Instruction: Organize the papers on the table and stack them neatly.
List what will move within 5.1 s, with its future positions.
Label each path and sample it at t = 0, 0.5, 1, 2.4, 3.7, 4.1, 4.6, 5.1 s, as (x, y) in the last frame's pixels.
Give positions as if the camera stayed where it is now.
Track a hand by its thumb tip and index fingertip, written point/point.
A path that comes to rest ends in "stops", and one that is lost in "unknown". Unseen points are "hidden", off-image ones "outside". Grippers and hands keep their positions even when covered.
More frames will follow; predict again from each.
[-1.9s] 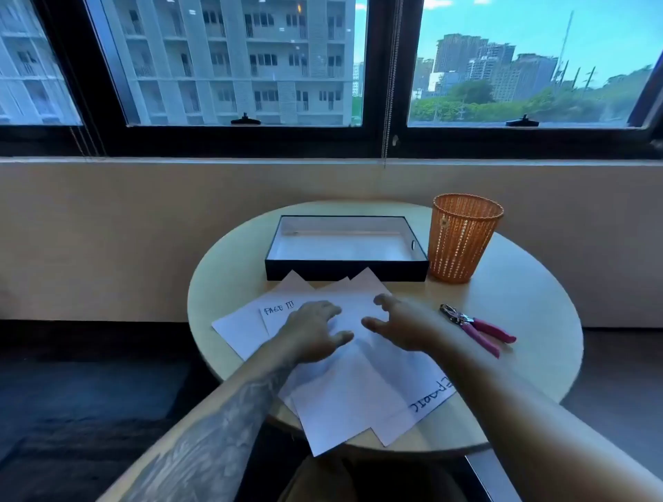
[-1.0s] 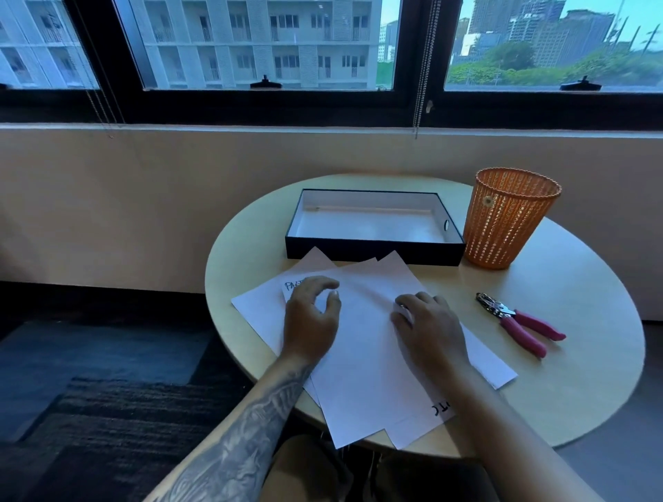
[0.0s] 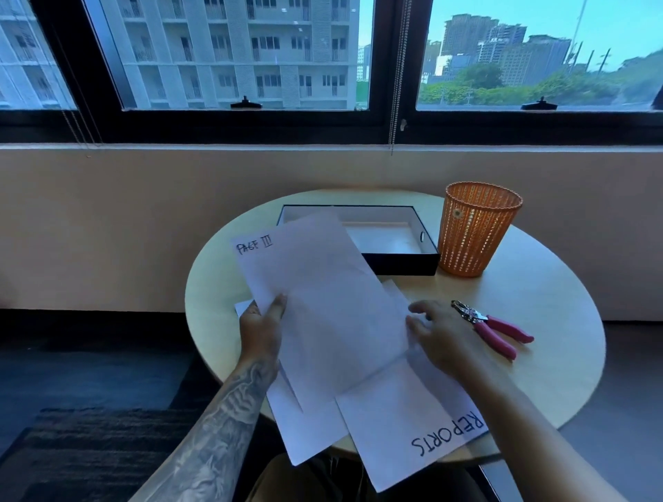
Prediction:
white sheet marked PAGE III: (316, 302) (292, 289) (295, 282) (275, 270) hidden hidden hidden hidden
white sheet marked REPORTS: (399, 393) (386, 377) (390, 376) (368, 319) (331, 208) (363, 246) (341, 278) (349, 250)
left hand: (284, 294)/(285, 291) (262, 296)/(261, 291) (265, 299)/(270, 286) (274, 291)/(272, 283) (290, 242)/(291, 230) (256, 235)/(252, 224) (264, 270)/(262, 271) (257, 270)/(232, 272)
right hand: (408, 317)/(409, 310) (407, 335)/(423, 340) (359, 364)/(359, 338) (398, 282)/(397, 274) (417, 264)/(442, 248) (436, 267)/(434, 256) (412, 276)/(417, 261) (396, 281)/(397, 272)

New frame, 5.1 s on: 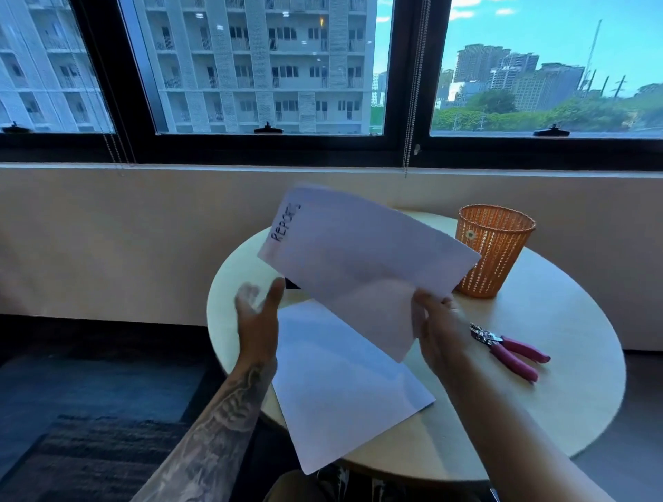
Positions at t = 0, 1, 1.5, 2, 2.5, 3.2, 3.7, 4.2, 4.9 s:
white sheet marked REPORTS: (368, 264) (272, 268) (267, 289) (291, 296) (303, 250) hidden hidden hidden hidden
blank white sheet: (340, 381) (362, 376) (402, 338) (393, 291) (371, 295) (380, 264) (374, 238) (380, 249) (368, 287)
left hand: (280, 280)/(255, 282) (260, 297)/(258, 292) (255, 306)/(254, 303) (282, 305)/(284, 303) (306, 282)/(324, 292) (323, 269)/(330, 262) (322, 266)/(323, 255) (292, 240)/(301, 229) (292, 292)/(296, 284)
right hand: (412, 295)/(414, 286) (389, 341)/(402, 332) (435, 326)/(427, 316) (432, 298)/(429, 294) (414, 312)/(411, 300) (430, 278)/(430, 265) (427, 297)/(428, 283) (458, 256)/(452, 241) (435, 303)/(435, 287)

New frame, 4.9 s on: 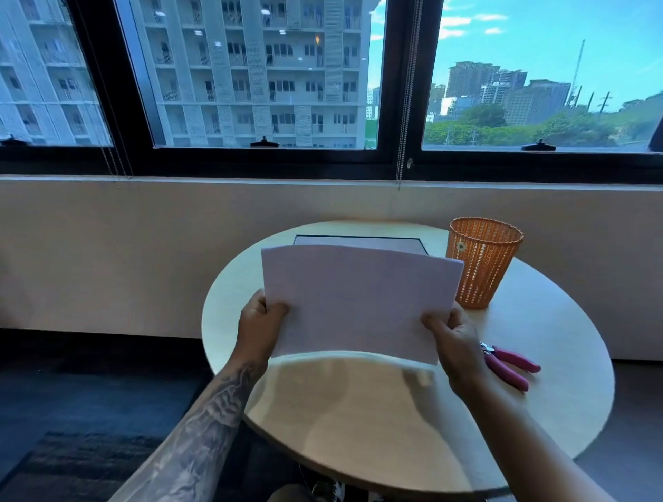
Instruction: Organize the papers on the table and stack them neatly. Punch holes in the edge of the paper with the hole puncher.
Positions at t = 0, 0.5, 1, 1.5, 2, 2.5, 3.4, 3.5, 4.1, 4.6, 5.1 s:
blank white sheet: (358, 302) (365, 322) (363, 279) (352, 279) (319, 275) (305, 281) stops
pink-handled hole puncher: (502, 362) (502, 362) (502, 362) (502, 362) (502, 362) (460, 362) (366, 393) (360, 393) (334, 418) (333, 427) (330, 428)
left hand: (285, 307)/(289, 299) (285, 305)/(293, 302) (327, 299)/(341, 309) (363, 324)/(350, 319) (337, 323)/(332, 322) (330, 325)/(324, 327) (323, 322)/(313, 334) (322, 322)/(317, 334) stops
right hand: (424, 317)/(424, 301) (413, 328)/(414, 318) (400, 302)/(405, 288) (395, 308)/(397, 300) (417, 342)/(418, 340) (449, 357)/(450, 340) (393, 352)/(380, 395) (387, 353)/(377, 397) (371, 372)/(377, 406) (363, 370)/(374, 408) (361, 368)/(375, 408)

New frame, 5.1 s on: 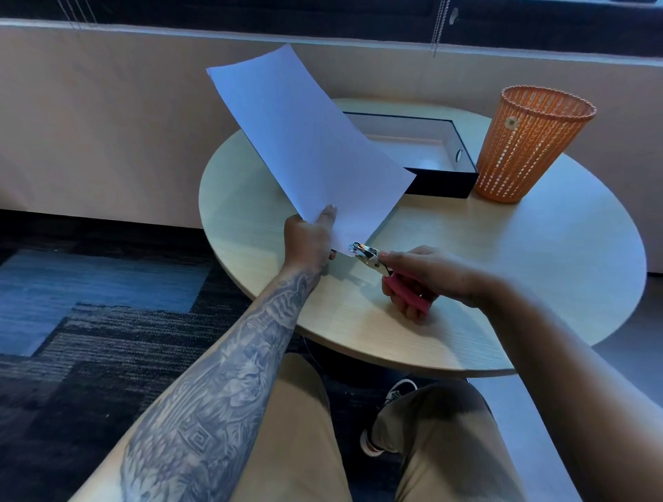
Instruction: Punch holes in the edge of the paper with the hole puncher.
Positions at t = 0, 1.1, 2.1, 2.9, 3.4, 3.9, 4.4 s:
blank white sheet: (311, 151) (325, 142) (351, 150) (312, 139) (306, 144) stops
pink-handled hole puncher: (395, 277) (397, 278) (399, 279) (428, 267) (424, 250) stops
left hand: (334, 202)/(328, 221) (340, 208)/(342, 220) (342, 211)/(347, 221) (337, 208)/(332, 214) stops
right hand: (376, 253)/(387, 293) (372, 253)/(396, 292) (372, 253)/(397, 291) (407, 241)/(419, 277) (412, 228)/(412, 263) (407, 229)/(409, 269) (409, 226)/(411, 269)

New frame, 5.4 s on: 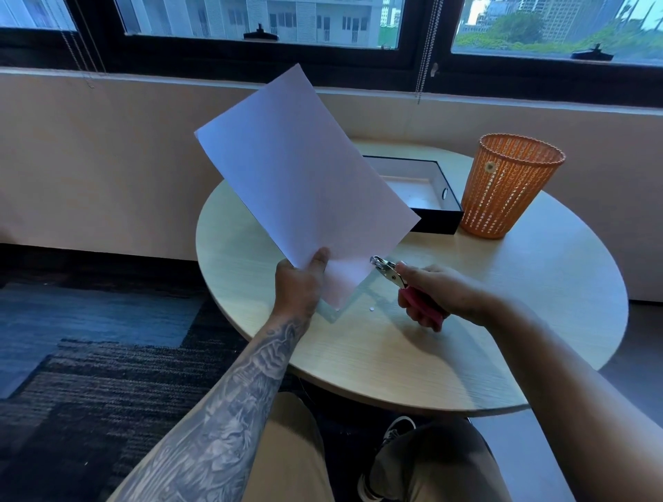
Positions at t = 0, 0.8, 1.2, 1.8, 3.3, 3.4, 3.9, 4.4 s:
blank white sheet: (307, 186) (329, 206) (333, 208) (302, 199) (355, 168) (339, 170) (320, 175) (291, 206)
pink-handled hole puncher: (408, 290) (403, 301) (403, 301) (430, 278) (443, 307) (443, 307) (443, 307) (443, 301)
left hand: (328, 249)/(326, 253) (325, 262)/(332, 278) (326, 262)/(331, 277) (319, 254)/(322, 262) (380, 288)/(385, 282) (395, 280)/(401, 284) (377, 268)/(389, 290) (352, 257)/(363, 274)
right hand: (396, 262)/(404, 305) (383, 277)/(402, 315) (382, 277)/(400, 315) (428, 279)/(440, 295) (411, 210)/(402, 196) (399, 211)/(392, 199) (393, 220)/(384, 212) (431, 314)/(445, 292)

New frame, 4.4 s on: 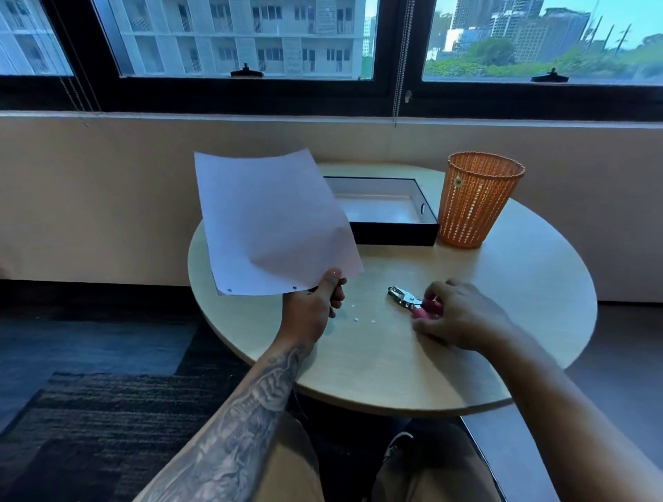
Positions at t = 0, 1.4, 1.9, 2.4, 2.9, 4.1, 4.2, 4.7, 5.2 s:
blank white sheet: (275, 226) (288, 241) (285, 242) (285, 245) (285, 248) (289, 266) (286, 267) stops
pink-handled hole puncher: (420, 306) (381, 301) (375, 303) (372, 303) (371, 306) (400, 313) stops
left hand: (333, 270)/(345, 285) (339, 253)/(352, 272) (339, 256)/(354, 272) (340, 258)/(354, 274) (340, 265)/(354, 281) (270, 293)/(268, 297) (269, 293)/(269, 296) (268, 293)/(266, 299) (266, 298)/(259, 299)
right hand: (411, 320)/(424, 299) (379, 285)/(361, 313) (373, 278)/(355, 314) (364, 275)/(357, 315) (363, 276)/(359, 318) (382, 292)/(392, 328) (380, 294)/(392, 329) stops

